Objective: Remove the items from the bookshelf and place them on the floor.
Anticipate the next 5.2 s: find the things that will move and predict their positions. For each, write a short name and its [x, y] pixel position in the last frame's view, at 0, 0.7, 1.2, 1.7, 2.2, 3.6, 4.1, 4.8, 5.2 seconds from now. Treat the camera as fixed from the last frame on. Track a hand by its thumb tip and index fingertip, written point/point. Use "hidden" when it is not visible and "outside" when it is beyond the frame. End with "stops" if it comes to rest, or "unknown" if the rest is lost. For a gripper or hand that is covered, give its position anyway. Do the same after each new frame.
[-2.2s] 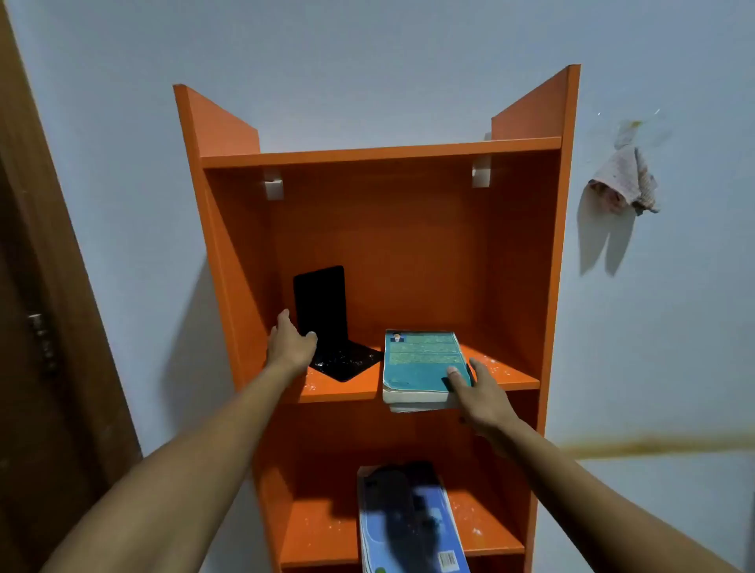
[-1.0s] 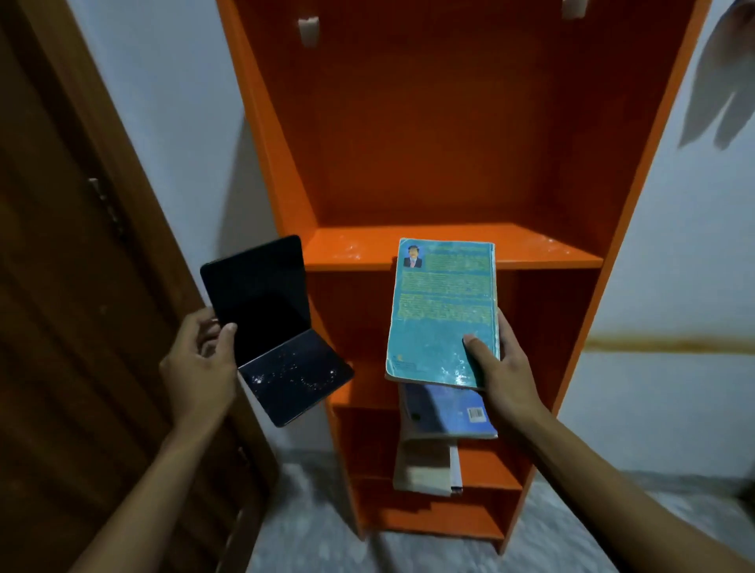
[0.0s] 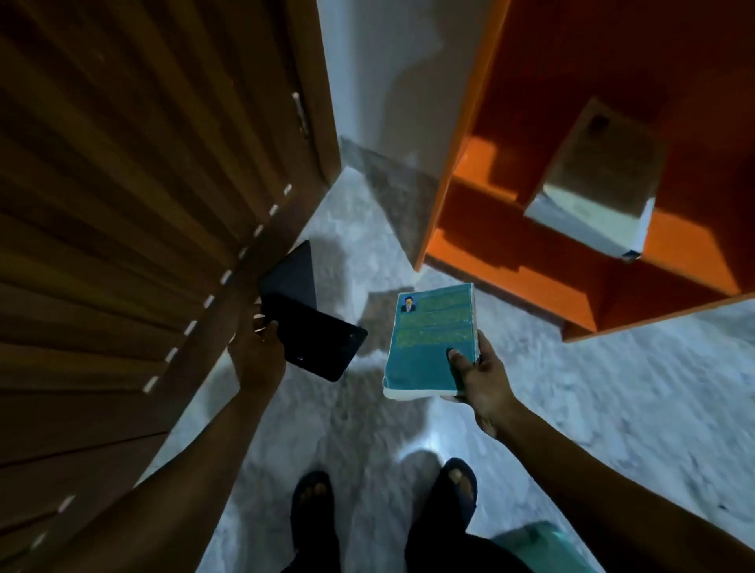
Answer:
black metal bookend: [302, 317] [353, 323] [361, 326] stops
teal book: [432, 340] [416, 356] [422, 360] [422, 360] [422, 360] [422, 360] [422, 360] hidden hidden
blue textbook: [660, 114] [660, 114] [660, 114] [660, 114] [660, 114] [720, 131] [669, 244] [488, 329] [436, 352]
thick beige book: [599, 180] [599, 180] [599, 180] [599, 180] [599, 180] [559, 282] [479, 342] [412, 392] [393, 411]
left hand: [271, 326]/[263, 318] [335, 321]/[330, 325] [332, 340]/[338, 320] [406, 239]/[395, 210] [535, 177]/[507, 154] [544, 260]/[536, 219] [449, 324]/[455, 307] [397, 379]/[401, 373] [383, 357]/[377, 355]
right hand: [455, 355]/[458, 327] [431, 362]/[442, 345] [431, 373]/[442, 357] [537, 274]/[531, 264] outside [730, 287]/outside [656, 349]/[673, 335] [497, 369]/[509, 361] [447, 374]/[455, 374]

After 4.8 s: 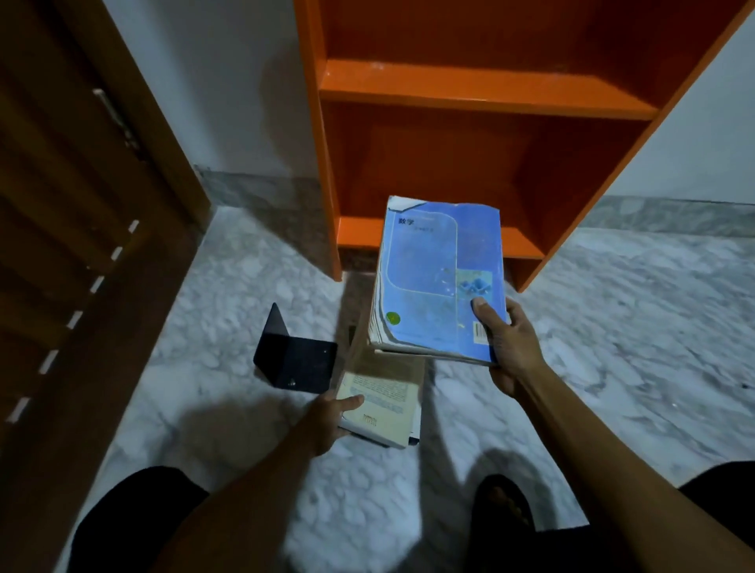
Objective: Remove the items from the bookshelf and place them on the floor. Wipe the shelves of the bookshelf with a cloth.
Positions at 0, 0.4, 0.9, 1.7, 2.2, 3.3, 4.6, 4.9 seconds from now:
blue textbook: [440, 281] [393, 347] [377, 372] [546, 106] hidden hidden hidden hidden
thick beige book: [383, 392] [368, 430] [368, 430] [368, 430] hidden hidden hidden hidden
left hand: [362, 404]/[364, 396] [332, 382]/[325, 388] [332, 351]/[328, 366] outside unknown
right hand: [475, 305]/[482, 297] [420, 359]/[429, 358] [394, 391]/[410, 394] outside unknown

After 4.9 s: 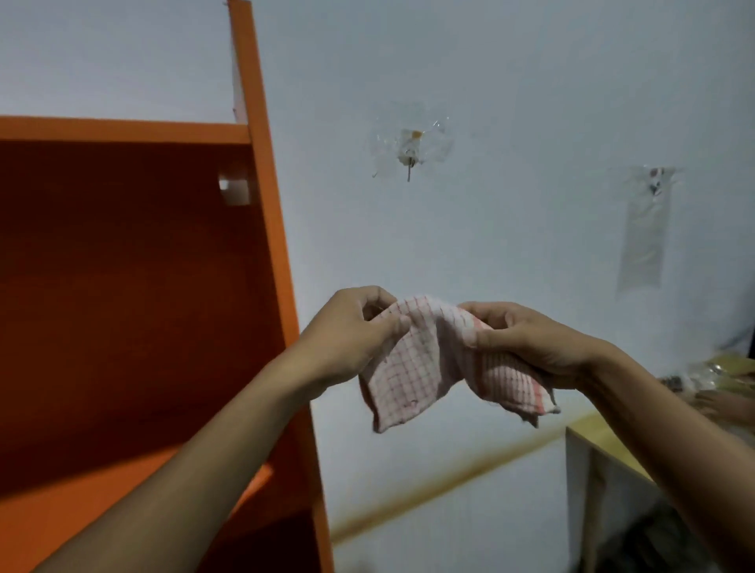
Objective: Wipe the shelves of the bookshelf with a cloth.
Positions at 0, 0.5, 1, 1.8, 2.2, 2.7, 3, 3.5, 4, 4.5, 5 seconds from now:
white and red checked cloth: [442, 354] outside outside outside outside outside outside outside outside [143, 435] [77, 543]
left hand: [409, 316]/[409, 323] outside outside outside outside outside outside outside outside outside outside
right hand: [456, 337]/[434, 332] outside outside outside outside outside outside outside outside [195, 442]/[191, 410] [100, 543]/[116, 509]

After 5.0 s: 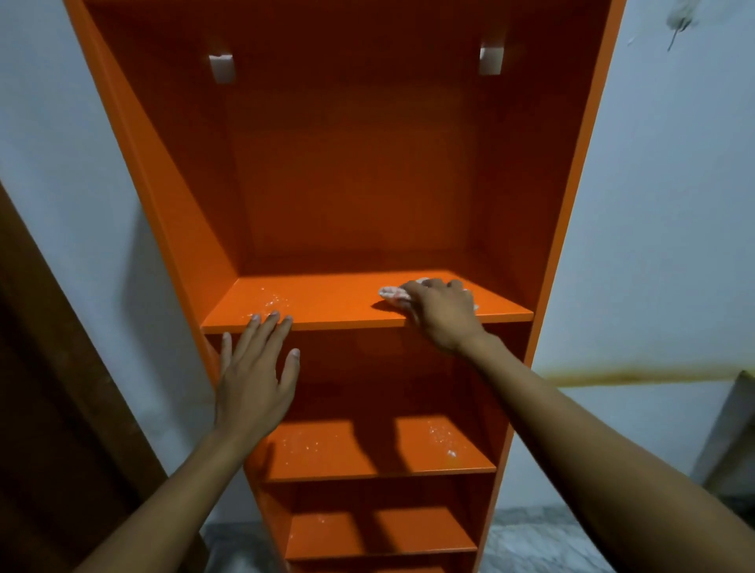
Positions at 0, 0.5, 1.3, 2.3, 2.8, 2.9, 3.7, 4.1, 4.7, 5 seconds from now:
white and red checked cloth: [401, 294] [383, 259] [324, 300] [280, 292] [277, 246] [295, 243] [225, 302] [223, 326] [375, 322] [471, 317]
left hand: [295, 350]/[286, 318] [265, 344]/[253, 314] [255, 340]/[248, 313] [234, 347]/[188, 304] [216, 377]/[189, 326] [217, 374]/[188, 324] [209, 393]/[193, 339] [218, 413]/[204, 359] [262, 447]/[229, 397] [325, 491]/[303, 440]
right hand: [404, 302]/[402, 291] [397, 271]/[375, 252] [317, 318]/[307, 300] [272, 309]/[256, 295] [287, 251]/[271, 245] [306, 245]/[290, 235] [215, 313]/[215, 304] [250, 355]/[238, 353] [403, 345]/[368, 336] [490, 339]/[459, 327]

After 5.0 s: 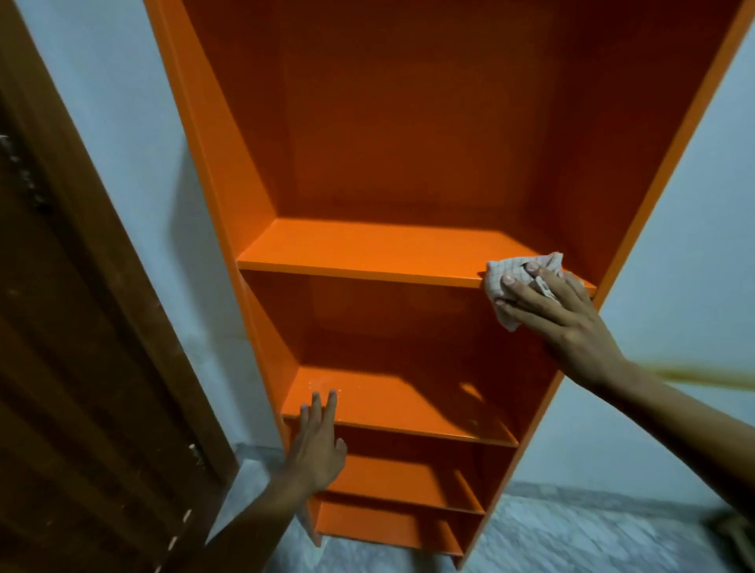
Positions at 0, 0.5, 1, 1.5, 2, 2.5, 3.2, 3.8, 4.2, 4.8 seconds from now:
white and red checked cloth: [519, 284] [486, 389] [434, 423] [463, 367] [405, 413] [424, 362] [330, 432] [337, 382] [319, 376] [302, 369]
left hand: [342, 435]/[326, 385] [383, 467]/[370, 440] [382, 467]/[377, 418] [367, 465]/[373, 423] [358, 458]/[360, 422] [329, 445]/[316, 418] [288, 439]/[272, 413] [288, 436]/[273, 397] [282, 439]/[270, 398] [283, 423]/[269, 395]
right hand: [537, 310]/[504, 292] [510, 420]/[482, 382] [443, 444]/[424, 427] [469, 376]/[457, 373] [412, 435]/[401, 427] [430, 367]/[412, 360] [343, 429]/[324, 436] [332, 399]/[329, 387] [333, 373]/[320, 371] [298, 372]/[299, 361]

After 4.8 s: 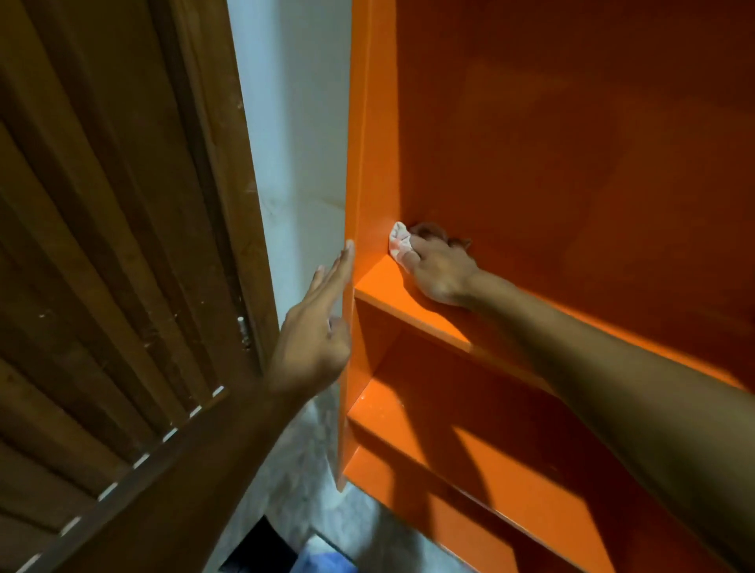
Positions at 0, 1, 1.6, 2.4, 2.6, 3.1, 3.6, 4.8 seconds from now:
white and red checked cloth: [405, 243] [452, 325] [670, 428] [563, 507] [545, 504] [535, 478] [486, 474] [545, 435]
left hand: [357, 297]/[351, 234] [357, 396]/[344, 356] [436, 507]/[431, 456] [441, 520]/[444, 470] [435, 515]/[442, 468] [422, 510]/[439, 466] [422, 508]/[439, 465] [421, 465]/[399, 423]
right hand: [399, 240]/[402, 234] [464, 360]/[435, 324] [672, 468]/[640, 426] [574, 533]/[564, 495] [538, 515]/[536, 487] [558, 513]/[535, 469] [486, 490]/[475, 464] [537, 455]/[536, 454]

